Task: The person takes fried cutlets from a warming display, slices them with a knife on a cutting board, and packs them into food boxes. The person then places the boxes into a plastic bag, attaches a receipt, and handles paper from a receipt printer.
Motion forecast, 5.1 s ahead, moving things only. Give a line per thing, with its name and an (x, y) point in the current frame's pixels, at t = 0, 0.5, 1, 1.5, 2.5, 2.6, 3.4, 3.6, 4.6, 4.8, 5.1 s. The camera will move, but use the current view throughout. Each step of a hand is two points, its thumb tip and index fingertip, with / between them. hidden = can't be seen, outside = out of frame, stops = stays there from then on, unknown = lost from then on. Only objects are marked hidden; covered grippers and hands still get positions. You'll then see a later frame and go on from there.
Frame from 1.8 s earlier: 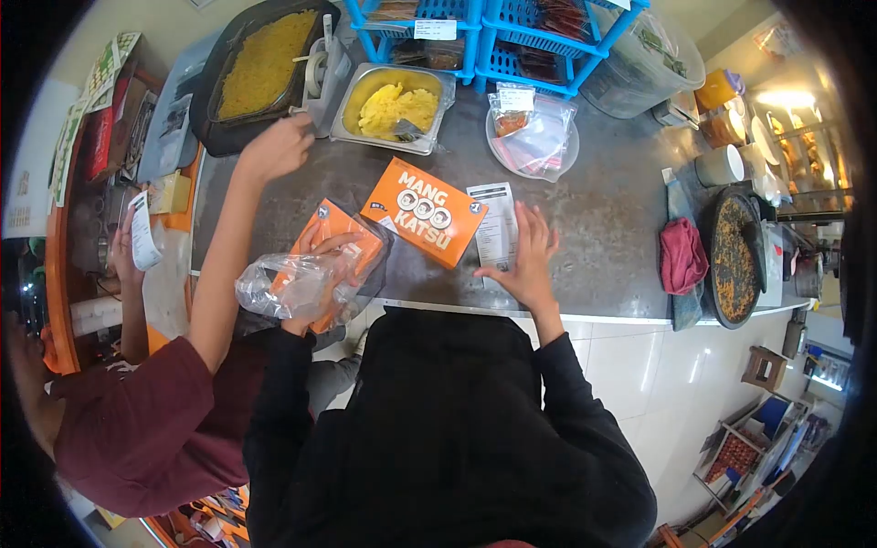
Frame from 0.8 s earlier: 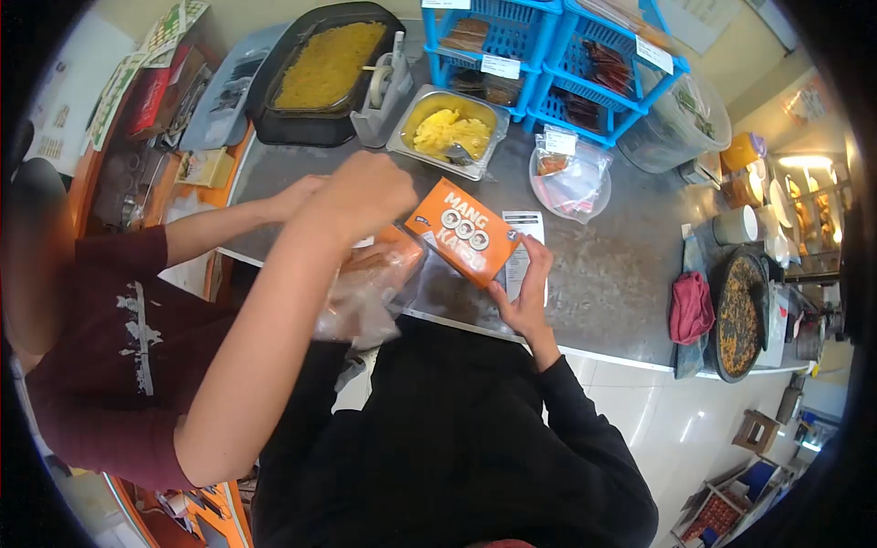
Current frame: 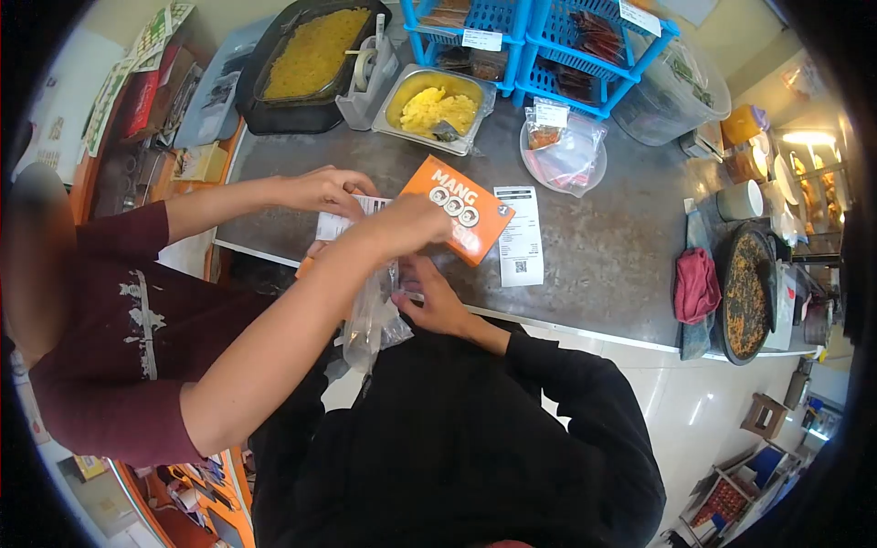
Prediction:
stack of orange food boxes in a clear plastic bag: (367, 274) (342, 276) (343, 256) (293, 220) (244, 217) (238, 216) (234, 207) (239, 207) (240, 209) (238, 208) (255, 205)
white printed order label: (351, 218) (351, 218) (345, 208) (300, 171) (207, 259) (202, 252) (233, 171) (243, 172) (248, 172) (248, 171) (265, 172)
thin white cable tie: hidden hidden hidden hidden hidden hidden hidden hidden (149, 118) (212, 98) (254, 213)
left hand: (430, 242)/(415, 240) (420, 261)/(415, 251) (374, 265)/(366, 258) (272, 198)/(270, 186) (239, 212)/(236, 180) (240, 209)/(230, 177) (249, 204)/(229, 174) (251, 212)/(238, 181) (251, 219)/(246, 201) (243, 210)/(241, 210) (246, 209)/(252, 219)
right hand: (395, 296)/(401, 255) (434, 271)/(423, 259) (384, 147)/(376, 154) (286, 174)/(291, 175) (295, 237)/(288, 199) (273, 164)/(274, 141) (186, 236)/(191, 239) (172, 160)/(173, 162) (151, 111)/(154, 109) (218, 79)/(220, 77) (262, 199)/(265, 195)

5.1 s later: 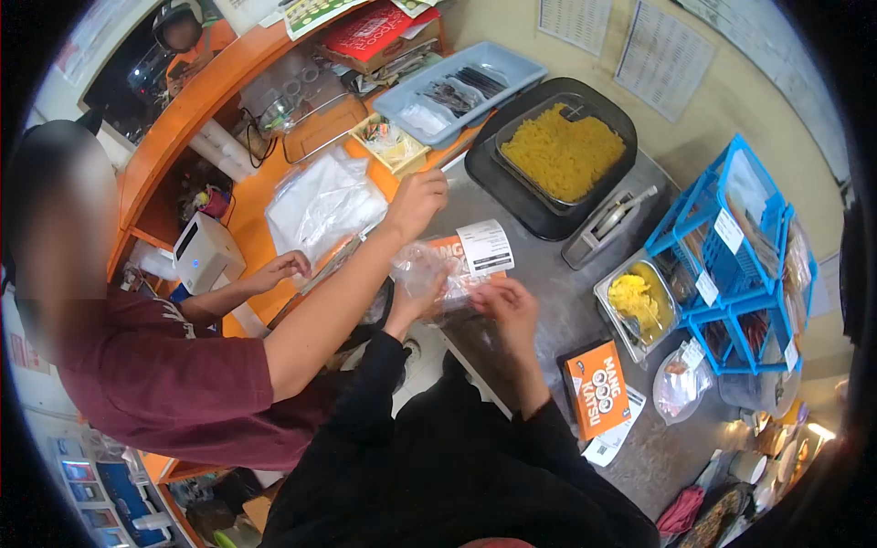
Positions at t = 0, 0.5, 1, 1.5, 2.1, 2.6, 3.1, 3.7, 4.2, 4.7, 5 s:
stack of orange food boxes in a clear plastic bag: (456, 270) (452, 271) (452, 273) (450, 269) (449, 268) (454, 274) (449, 266) (450, 268) (447, 280) (435, 244) (464, 229)
white printed order label: (485, 247) (488, 251) (484, 252) (483, 248) (481, 246) (483, 248) (482, 245) (485, 247) (488, 258) (400, 221) (415, 222)
thin white cable tie: (466, 290) (458, 285) (449, 292) (452, 282) (451, 277) (433, 266) hidden hidden hidden hidden hidden
left hand: (447, 267)/(442, 277) (446, 302)/(448, 287) (444, 295)/(441, 277) (440, 284)/(445, 272) (442, 278)/(445, 268) (431, 247)/(435, 246) (431, 293)/(434, 281) (437, 282)/(442, 270) (390, 266)/(408, 263) (470, 317)/(449, 301) (483, 300)/(456, 268)
right hand: (486, 289)/(487, 284) (464, 281)/(465, 272) (448, 294)/(465, 268) (459, 295)/(481, 263) (460, 293)/(465, 261) (457, 305)/(436, 276) (456, 297)/(449, 282) (449, 304)/(450, 280) (502, 303)/(499, 292) (476, 210)/(463, 213) (479, 182)/(467, 187)

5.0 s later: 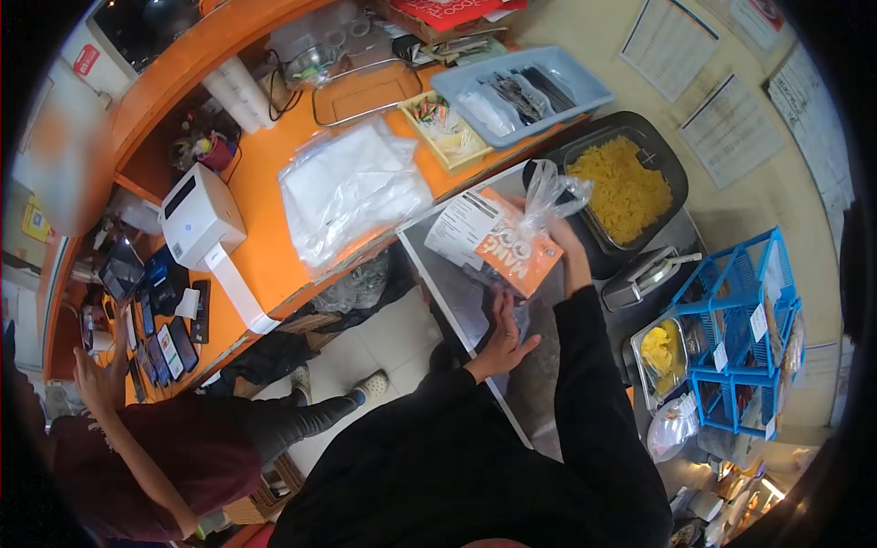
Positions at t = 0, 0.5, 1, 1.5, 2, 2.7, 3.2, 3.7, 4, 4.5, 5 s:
stack of orange food boxes in a clear plastic bag: (513, 247) (514, 244) (429, 228) (278, 262) outside stops
clear plastic bag: hidden hidden hidden hidden (335, 194) (341, 186) (341, 187) (344, 186) (341, 186) (304, 151) (512, 181)
white printed order label: (463, 227) (471, 230) (351, 240) (235, 236) (228, 229) hidden hidden hidden hidden hidden hidden
left hand: (534, 334)/(512, 296) (481, 271)/(468, 224) (365, 277)/(319, 240) (248, 295)/(258, 281) (291, 318)/(295, 313) (363, 208)/(354, 190) (362, 208)/(353, 191) (361, 205)/(349, 185) (358, 199)/(349, 181) (357, 199)/(347, 186) (433, 229)/(434, 225)
right hand: (543, 203)/(525, 203) (565, 264)/(558, 243) (449, 239)/(435, 224) (264, 286)/(296, 272) (357, 199)/(351, 194) (361, 192)/(367, 191) (359, 193)/(357, 190) (361, 157)/(359, 174) (359, 173)/(366, 177) (327, 86)/(331, 99) (628, 107)/(611, 106)

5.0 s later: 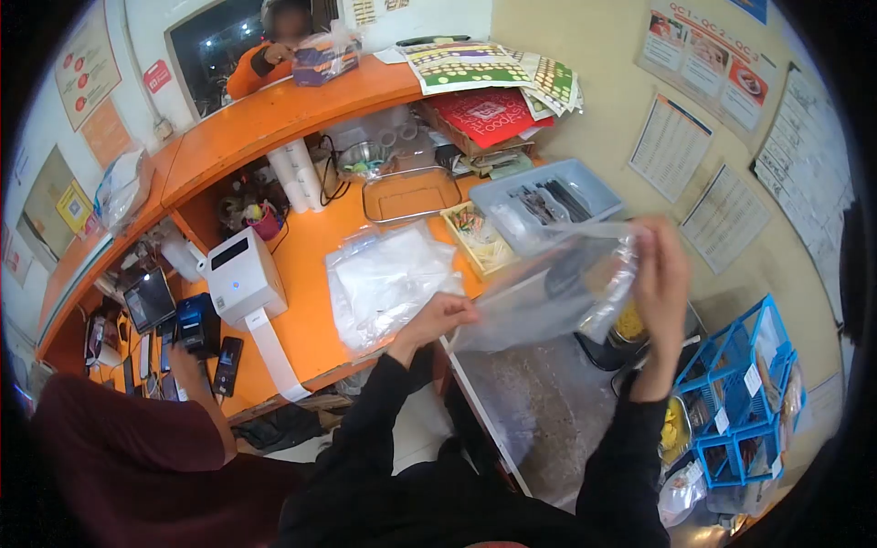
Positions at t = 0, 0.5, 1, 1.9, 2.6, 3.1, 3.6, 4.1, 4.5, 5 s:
orange Mang Katsu food box: hidden (623, 497) (623, 497) (623, 497) (623, 497) (623, 497) (623, 497) (629, 505) (604, 514) (573, 441)
clear plastic bag: (551, 288) (534, 370) (515, 406) (600, 441) (580, 473) (547, 435) (545, 437) (586, 476) (581, 463) (583, 450)
left hand: (481, 323)/(480, 321) (444, 351)/(499, 345) (524, 429)/(529, 414) (590, 452)/(591, 440) (510, 452)/(493, 458) (534, 437)/(552, 421) (520, 428)/(532, 411) (541, 491)/(552, 478) (532, 461)/(549, 441) (530, 452)/(558, 419)
right hand: (633, 234)/(622, 233) (613, 352)/(612, 352) (531, 419)/(538, 417) (564, 468)/(579, 456) (626, 461)/(625, 451) (544, 452)/(561, 427) (611, 507)/(625, 490) (608, 527)/(655, 491) (609, 546)/(631, 492) (583, 463)/(602, 429)

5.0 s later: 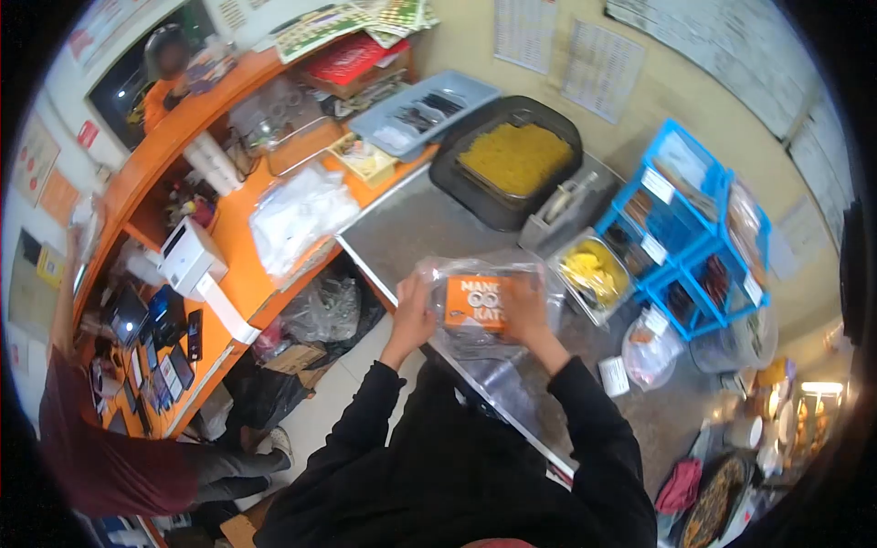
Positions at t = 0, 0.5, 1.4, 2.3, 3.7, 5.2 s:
orange Mang Katsu food box: (486, 303) (449, 271) (449, 271) (449, 271) (449, 271) (443, 364)
clear plastic bag: (486, 301) (415, 211) (382, 192) (445, 221) (460, 255) (414, 327)
wrapped black plastic cutlery: hidden hidden (392, 97) (473, 227) hidden hidden
left hand: (423, 309)/(429, 265) (374, 194)/(381, 185) (364, 191)/(374, 182) (403, 191)/(406, 187) (474, 231)/(475, 223) (420, 393)/(473, 370)
right hand: (500, 321)/(505, 279) (420, 143)/(431, 137) (397, 101)/(398, 98) (490, 237)/(489, 215) (504, 251)/(508, 253) (346, 282)/(356, 290)

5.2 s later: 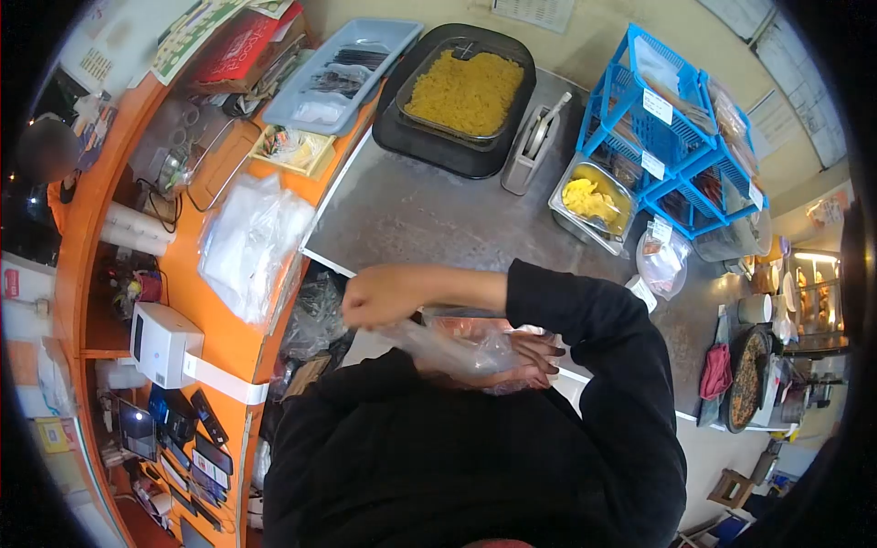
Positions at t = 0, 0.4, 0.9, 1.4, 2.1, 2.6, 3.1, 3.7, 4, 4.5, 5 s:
orange Mang Katsu food box: (477, 345) (450, 253) (392, 260) (404, 255) (407, 263) (407, 255) stops
clear plastic bag: (463, 349) (422, 263) (373, 248) (377, 246) (366, 226) (384, 248) stops
thin white cable tie: hidden hidden hidden (297, 149) (400, 237) (390, 236) stops
left hand: (500, 414)/(535, 361) (457, 250)/(458, 204) (393, 247)/(385, 221) (385, 244)/(378, 214) (383, 235)/(378, 232) (382, 252)/(380, 236) (373, 235)/(373, 222) (375, 245)/(378, 231) stops
right hand: (360, 329)/(371, 328) (483, 248)/(479, 209) (324, 224)/(315, 224) (300, 143)/(300, 141) (401, 237)/(403, 234) (395, 236)/(398, 231) (386, 252)/(395, 237) stops

